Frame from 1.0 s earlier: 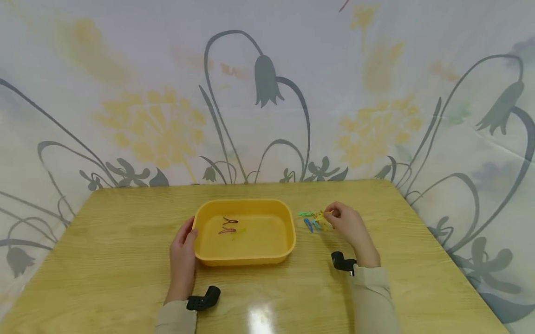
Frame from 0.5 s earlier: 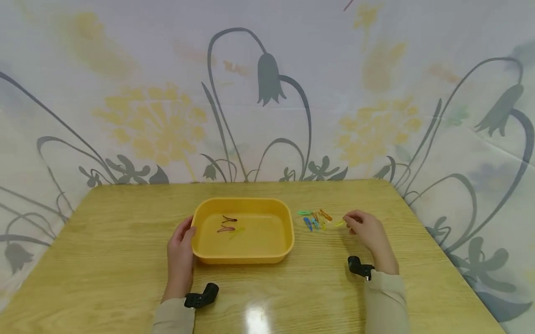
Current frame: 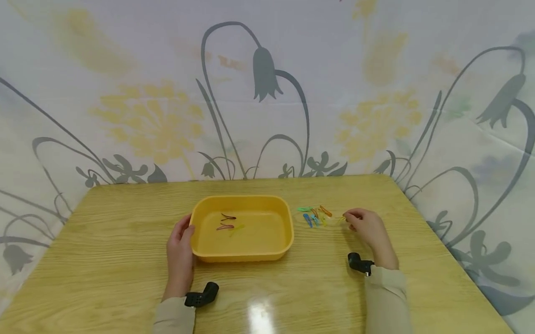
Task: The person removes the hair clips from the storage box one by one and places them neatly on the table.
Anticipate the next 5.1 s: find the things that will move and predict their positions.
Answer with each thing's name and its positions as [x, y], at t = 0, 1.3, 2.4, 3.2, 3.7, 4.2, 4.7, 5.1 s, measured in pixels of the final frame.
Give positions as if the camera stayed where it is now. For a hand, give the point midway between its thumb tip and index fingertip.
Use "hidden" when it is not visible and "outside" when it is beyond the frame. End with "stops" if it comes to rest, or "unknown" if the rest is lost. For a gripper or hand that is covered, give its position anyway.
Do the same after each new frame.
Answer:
right hand: [346, 213] [343, 220] [338, 220] [325, 203] [304, 201] [295, 191] [285, 191] [268, 188]

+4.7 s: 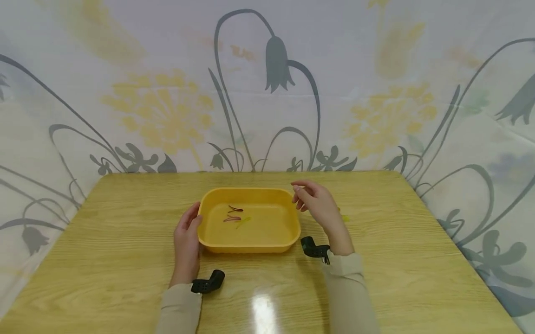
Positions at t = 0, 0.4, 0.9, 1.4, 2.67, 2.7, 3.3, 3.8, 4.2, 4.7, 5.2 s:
yellow hair clip: [243, 222] [243, 222] [243, 222] [243, 222] [243, 223] [243, 223] [242, 226] [243, 228] [241, 228] [246, 233] [250, 228]
right hand: [294, 185] [277, 181] [265, 184] [254, 201] [252, 219] [252, 219] [249, 222] [248, 223] [244, 224] [247, 229] [252, 226]

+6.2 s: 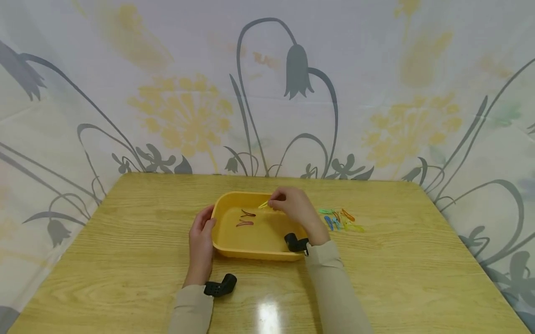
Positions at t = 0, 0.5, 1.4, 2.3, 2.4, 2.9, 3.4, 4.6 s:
yellow hair clip: [263, 205] [264, 201] [282, 206] [314, 200] [315, 199] [323, 202] [325, 207] [321, 215]
right hand: [271, 203] [272, 198] [289, 203] [319, 194] [321, 194] [327, 195] [331, 200] [331, 213]

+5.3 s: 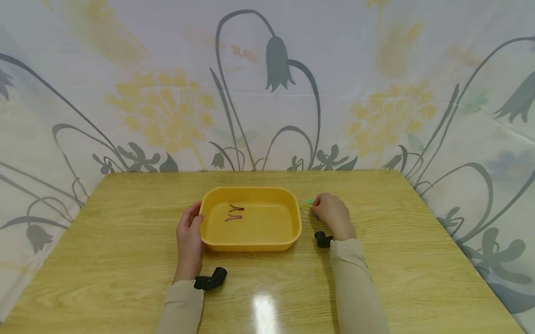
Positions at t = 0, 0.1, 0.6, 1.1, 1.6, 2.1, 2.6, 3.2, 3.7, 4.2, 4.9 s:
right hand: [317, 209] [316, 209] [313, 212] [315, 211] [313, 207] [307, 195] [302, 191] [294, 192] [286, 193] [283, 191] [274, 188]

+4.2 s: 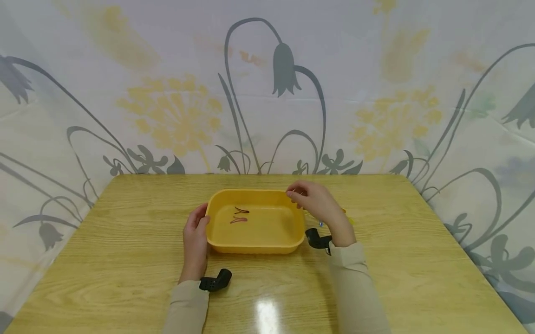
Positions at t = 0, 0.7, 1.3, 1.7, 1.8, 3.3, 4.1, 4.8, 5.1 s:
right hand: [288, 194] [279, 191] [270, 192] [262, 193] [260, 194] [246, 213] [241, 220] stops

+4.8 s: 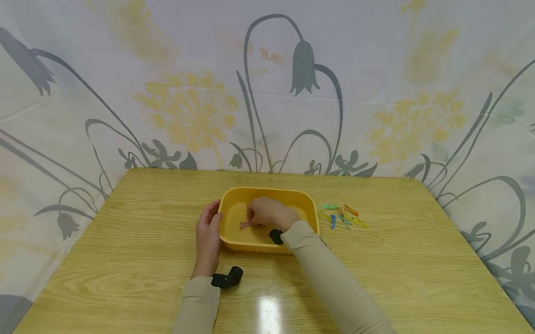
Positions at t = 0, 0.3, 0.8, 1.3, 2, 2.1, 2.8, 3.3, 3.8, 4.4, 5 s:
pink hair clip: [246, 225] [246, 223] [250, 219] [254, 214] [273, 204] [275, 204] [284, 202] [299, 200] [314, 197] [326, 196] [325, 199]
right hand: [254, 221] [252, 220] [256, 214] [261, 209] [279, 202] [281, 202] [291, 200] [308, 196] [321, 195] [333, 196] [331, 200]

